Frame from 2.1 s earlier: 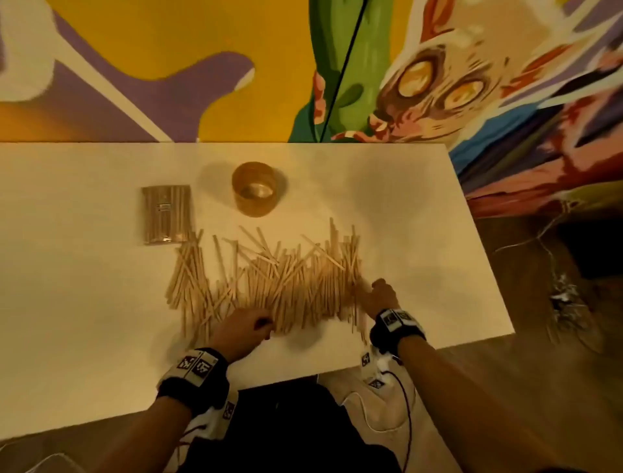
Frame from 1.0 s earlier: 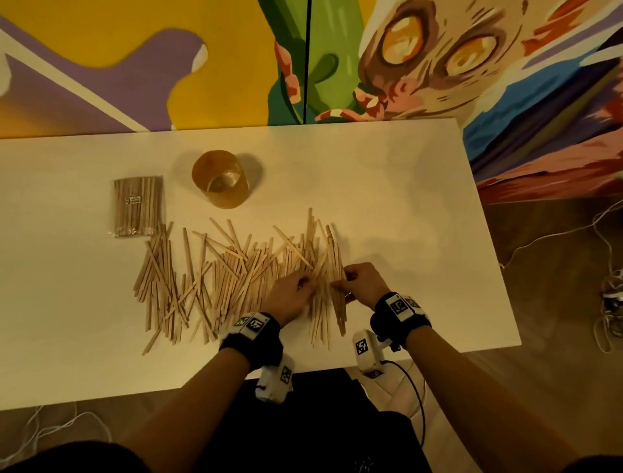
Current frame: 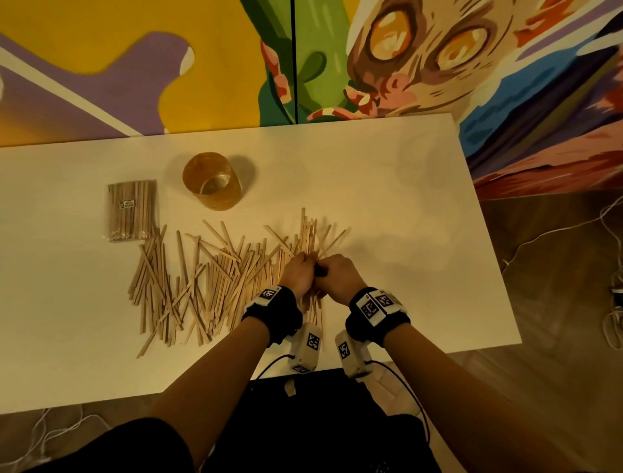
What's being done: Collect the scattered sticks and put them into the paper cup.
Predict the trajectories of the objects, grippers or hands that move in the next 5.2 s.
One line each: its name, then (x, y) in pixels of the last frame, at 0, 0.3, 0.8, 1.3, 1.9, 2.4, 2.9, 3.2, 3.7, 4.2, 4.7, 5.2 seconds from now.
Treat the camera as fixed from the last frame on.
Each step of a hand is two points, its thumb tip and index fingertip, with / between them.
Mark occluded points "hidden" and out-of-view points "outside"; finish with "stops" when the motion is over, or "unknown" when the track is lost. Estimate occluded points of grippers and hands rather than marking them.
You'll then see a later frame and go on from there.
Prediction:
bunch of wooden sticks: (312, 269) (306, 264) (284, 264) (281, 270) (228, 245) (222, 264) (244, 271) (238, 272) (239, 264) (244, 257) (270, 283) (262, 292)
left hand: (314, 251)/(317, 265) (307, 249)/(313, 261) (289, 250)/(294, 256) (287, 272)/(293, 273) (231, 219)/(235, 228) (227, 246)/(230, 245) (242, 243)/(258, 266) (234, 243)/(236, 259) (239, 236)/(242, 243) (251, 239)/(254, 250) (282, 270)/(278, 291) (281, 266)/(273, 283)
right hand: (315, 278)/(314, 288) (310, 276)/(316, 286) (286, 282)/(294, 290) (306, 225)/(300, 238) (276, 278)/(265, 263) (290, 279)/(289, 281) (248, 276)/(249, 277) (265, 269)/(269, 283) (263, 322)/(262, 319) (253, 307)/(272, 308) (271, 217)/(263, 229) (256, 246)/(250, 251)

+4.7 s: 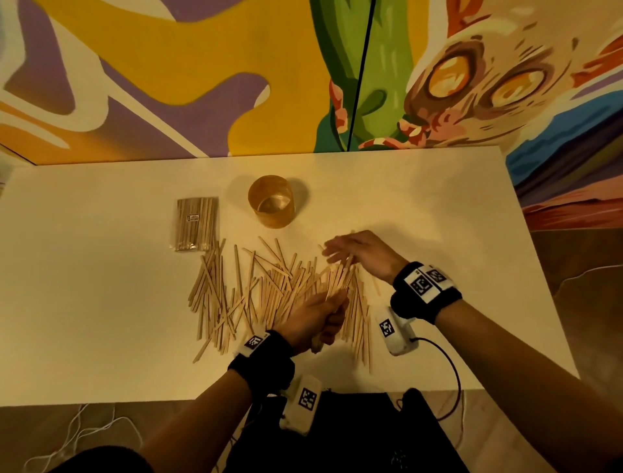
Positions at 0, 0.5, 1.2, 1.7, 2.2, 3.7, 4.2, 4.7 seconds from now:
bunch of wooden sticks: (332, 300) (325, 308) (322, 299) (298, 284) (301, 277) (277, 191) stops
left hand: (344, 289)/(340, 309) (344, 285)/(337, 300) (314, 278)/(347, 296) (272, 274)/(300, 283) (307, 282)/(306, 284) (274, 190)/(280, 191) (302, 266)/(308, 270) (354, 316)/(333, 280)
right hand: (335, 238)/(325, 248) (320, 264)/(312, 268) (302, 259)/(324, 274) (294, 251)/(309, 264) (285, 247)/(300, 257) (382, 327)/(381, 343) (378, 341)/(378, 348) (386, 347)/(385, 355)

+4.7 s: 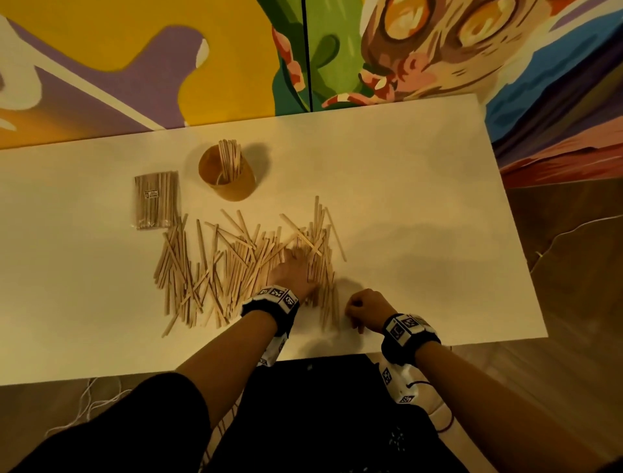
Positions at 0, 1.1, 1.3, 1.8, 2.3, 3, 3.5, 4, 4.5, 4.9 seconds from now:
bunch of wooden sticks: (300, 265) (296, 269) (311, 291) (328, 281) (324, 277) (318, 273) (301, 255) (301, 258) (319, 264) (317, 259)
left hand: (319, 283)/(298, 249) (298, 281)/(300, 285) (313, 299)/(321, 299) (340, 289)/(337, 296) (337, 275)/(329, 284) (331, 256)/(333, 272) (274, 255)/(300, 259) (282, 240)/(294, 255) (310, 251)/(324, 269) (327, 253)/(327, 269)
right hand: (351, 312)/(349, 319) (347, 277)/(345, 292) (345, 254)/(339, 278) (336, 246)/(323, 261) (324, 243)/(314, 246) (297, 241)/(319, 242) (287, 220)/(309, 227) (305, 237)/(316, 245) (311, 235)/(329, 239) (294, 223)/(312, 239)

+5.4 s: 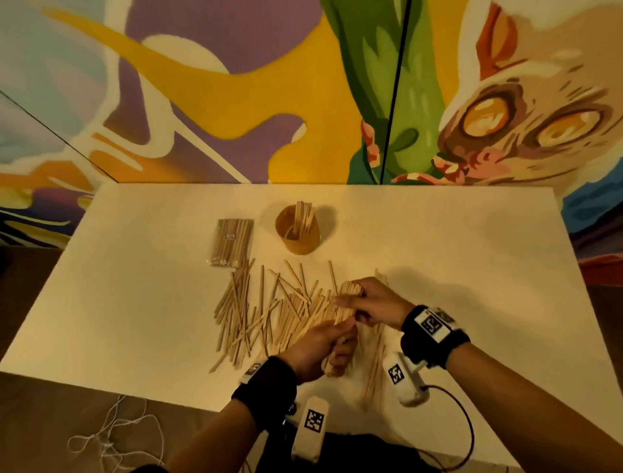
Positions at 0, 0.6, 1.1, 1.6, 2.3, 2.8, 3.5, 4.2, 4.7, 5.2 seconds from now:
bunch of wooden sticks: (342, 320) (293, 276) (307, 203) (289, 222) (292, 219) (292, 219) hidden hidden hidden hidden
bunch of wooden sticks: hidden hidden (323, 331) (323, 331) (323, 331) (323, 331) (324, 323) (322, 318) (344, 329) (358, 319)
left hand: (355, 317)/(346, 340) (301, 273)/(302, 283) (285, 239)/(275, 211) (291, 245)/(281, 215) (305, 348)/(307, 349) (344, 342)/(317, 306) (332, 335)/(325, 321) (321, 318)/(321, 310) (353, 311)/(354, 320) (360, 308)/(361, 310)
right hand: (334, 299)/(343, 307) (288, 256)/(297, 265) (309, 186)/(317, 190) (277, 219)/(289, 215) (395, 374)/(400, 391) (386, 374)/(379, 369) (391, 369)/(385, 370) (402, 371)/(391, 372) (412, 356)/(402, 358) (387, 352)/(376, 382)

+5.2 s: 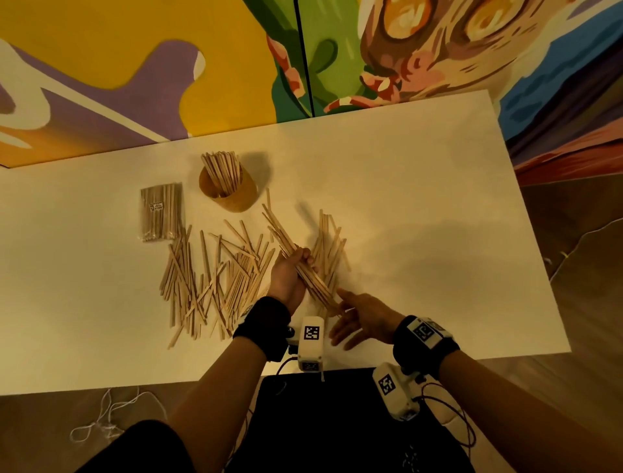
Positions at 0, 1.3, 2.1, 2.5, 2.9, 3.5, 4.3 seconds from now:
bunch of wooden sticks: (302, 265) (315, 280) (318, 327) (299, 269) (304, 263) (316, 295) (320, 279)
left hand: (303, 254)/(302, 256) (330, 262)/(322, 285) (347, 299)/(338, 310) (296, 236)/(292, 256) (311, 234)/(305, 255) (340, 291)/(338, 285) (308, 272)/(326, 282)
right hand: (335, 291)/(330, 320) (343, 264)/(340, 289) (304, 287)/(303, 291) (326, 282)/(324, 316) (324, 280)/(317, 303) (311, 263)/(317, 269) (332, 248)/(337, 260)

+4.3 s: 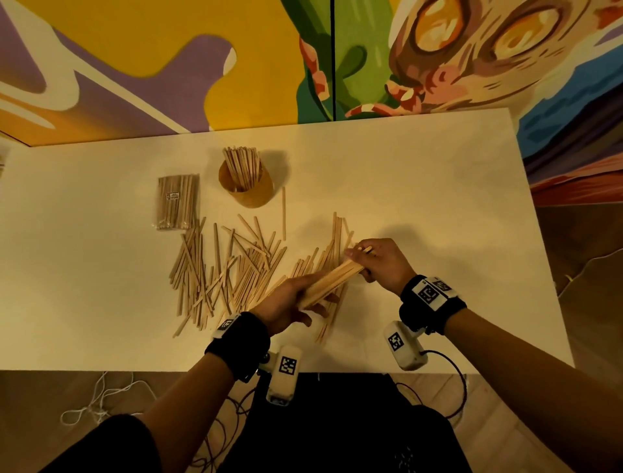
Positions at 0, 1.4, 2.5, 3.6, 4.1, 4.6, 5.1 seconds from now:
bunch of wooden sticks: (333, 280) (332, 267) (308, 307) (219, 287) (221, 267) (231, 147) (240, 163)
left hand: (322, 272)/(339, 284) (305, 249)/(310, 269) (329, 297)/(331, 307) (228, 275)/(245, 284) (230, 261)/(240, 264) (234, 146)/(238, 148) (260, 171)/(252, 186)
right hand: (347, 250)/(351, 263) (342, 245)/(350, 260) (283, 261)/(312, 272) (208, 245)/(217, 256) (210, 226)/(218, 224) (328, 266)/(321, 274) (357, 315)/(354, 327)

